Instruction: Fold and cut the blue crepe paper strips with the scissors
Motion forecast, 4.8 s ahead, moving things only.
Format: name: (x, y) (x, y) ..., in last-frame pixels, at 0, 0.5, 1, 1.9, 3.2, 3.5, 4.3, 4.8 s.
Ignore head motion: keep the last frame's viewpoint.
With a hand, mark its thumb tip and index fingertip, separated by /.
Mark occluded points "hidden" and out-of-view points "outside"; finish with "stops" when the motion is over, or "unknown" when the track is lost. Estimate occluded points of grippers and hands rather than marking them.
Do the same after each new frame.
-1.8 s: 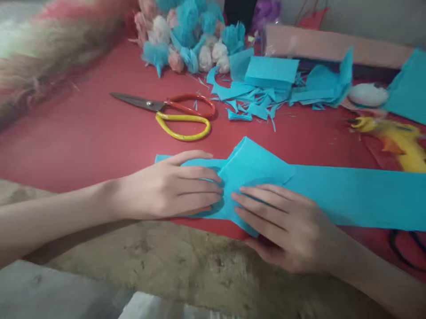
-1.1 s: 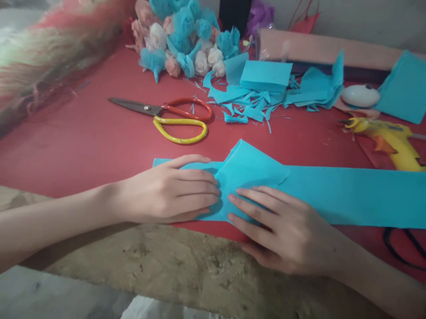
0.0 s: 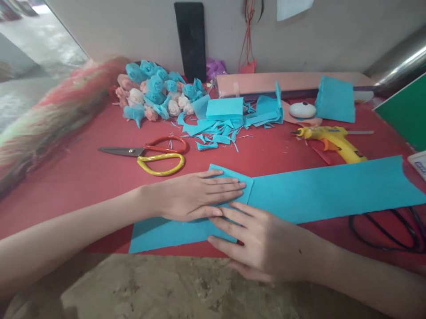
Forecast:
left hand: (223, 216)/(245, 195) (225, 203)/(243, 181) (225, 196)/(243, 186) (231, 214)/(238, 170) (228, 211)/(241, 194) (227, 212)/(241, 195) (220, 224)/(228, 175) (214, 228)/(227, 182)
right hand: (227, 264)/(213, 242) (227, 262)/(213, 240) (228, 259)/(214, 241) (253, 178)/(243, 179) (233, 211)/(232, 184) (224, 228)/(233, 185) (224, 235)/(233, 183) (224, 234)/(232, 184)

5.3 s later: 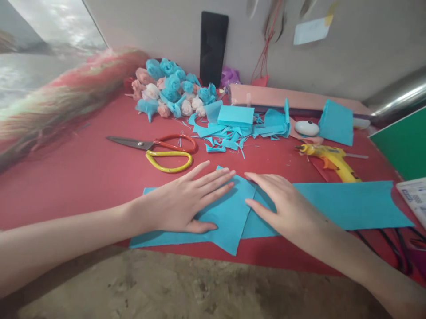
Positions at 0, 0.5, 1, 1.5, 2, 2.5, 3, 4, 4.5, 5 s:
folded blue crepe paper piece: (226, 207) (226, 209) (224, 214) (228, 191) (231, 214) (233, 230) (232, 236) (242, 281) (240, 241) (237, 248)
left hand: (218, 232)/(235, 189) (218, 224)/(239, 186) (222, 205)/(216, 213) (218, 194)/(218, 200) (211, 193)/(220, 203) (214, 203)/(222, 220) (204, 219)/(217, 236) (235, 241)/(222, 279) (217, 205)/(220, 238) (229, 225)/(243, 238)
right hand: (248, 197)/(245, 176) (240, 185)/(234, 188) (243, 186)/(237, 185) (239, 192)/(232, 188) (252, 195)/(243, 201) (255, 207)/(257, 216) (255, 210)/(257, 228) (234, 233)/(246, 278) (251, 187)/(260, 207) (236, 207)/(235, 219)

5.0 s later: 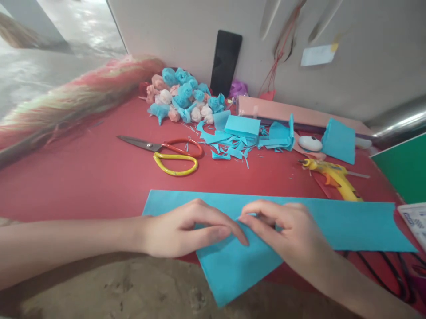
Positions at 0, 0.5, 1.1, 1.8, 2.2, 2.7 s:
folded blue crepe paper piece: (240, 257) (284, 227) (230, 258) (246, 241) (245, 125) (241, 133)
left hand: (234, 233)/(246, 248) (219, 246)/(199, 281) (241, 242)/(200, 236) (243, 228)/(222, 267) (232, 235)/(230, 269) (228, 238)/(231, 273)
right hand: (240, 216)/(237, 228) (282, 181)/(277, 196) (246, 219)/(241, 234) (238, 222)/(241, 234) (242, 110)/(243, 113) (234, 124)/(234, 118)

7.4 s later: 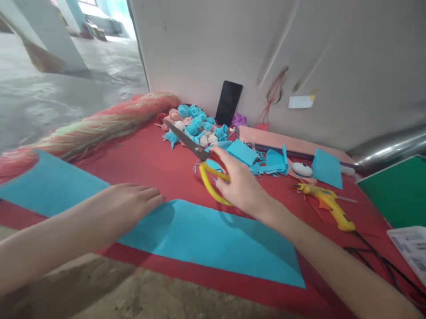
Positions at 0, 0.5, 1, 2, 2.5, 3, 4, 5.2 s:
long blue crepe paper strip: (168, 228) (151, 213) (132, 196) (139, 200) (138, 199) (141, 196) (143, 199) (143, 199)
scissors with red and yellow handles: (204, 157) (307, 198) (309, 217) (292, 229) (292, 231) (288, 241) (283, 252) (286, 254)
right hand: (219, 177)/(208, 149) (298, 203)/(297, 196) (312, 230)/(301, 197) (312, 235)/(285, 211) (314, 236)/(284, 211) (310, 242)/(275, 219) (304, 249)/(269, 232) (300, 251)/(274, 231)

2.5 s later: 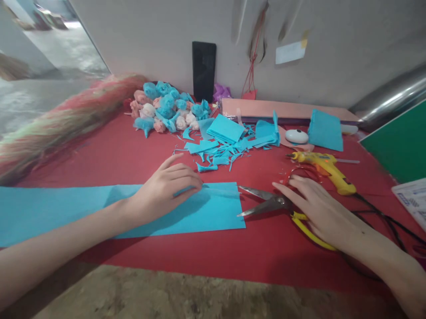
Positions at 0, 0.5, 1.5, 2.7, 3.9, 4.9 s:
scissors with red and yellow handles: (285, 205) (281, 216) (276, 228) (279, 230) (265, 232) (249, 229)
left hand: (197, 187)/(199, 191) (198, 187)/(206, 179) (216, 206)/(234, 200) stops
right hand: (310, 207)/(275, 186) (305, 214)/(266, 196) (299, 221)/(260, 210) (293, 225)/(264, 208) (285, 221)/(259, 218) (262, 230)/(246, 205)

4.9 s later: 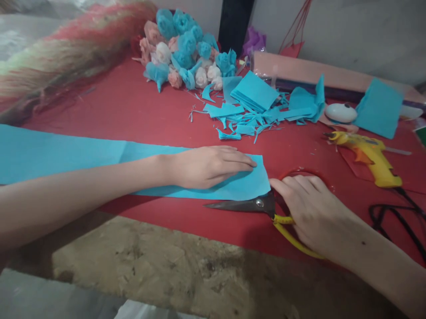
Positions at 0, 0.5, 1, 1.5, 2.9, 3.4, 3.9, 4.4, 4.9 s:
long blue crepe paper strip: (123, 155) (124, 156) (123, 151) (160, 164) stops
scissors with red and yellow handles: (268, 205) (271, 211) (276, 209) (310, 202) (291, 199) (296, 206) (282, 200) (279, 199) (285, 204)
right hand: (281, 208)/(268, 181) (290, 204)/(274, 198) (298, 203)/(270, 198) (330, 202)/(300, 186) (320, 199)/(285, 170) (323, 206)/(294, 174) (306, 202)/(281, 170) (305, 192)/(277, 171) (309, 205)/(284, 171)

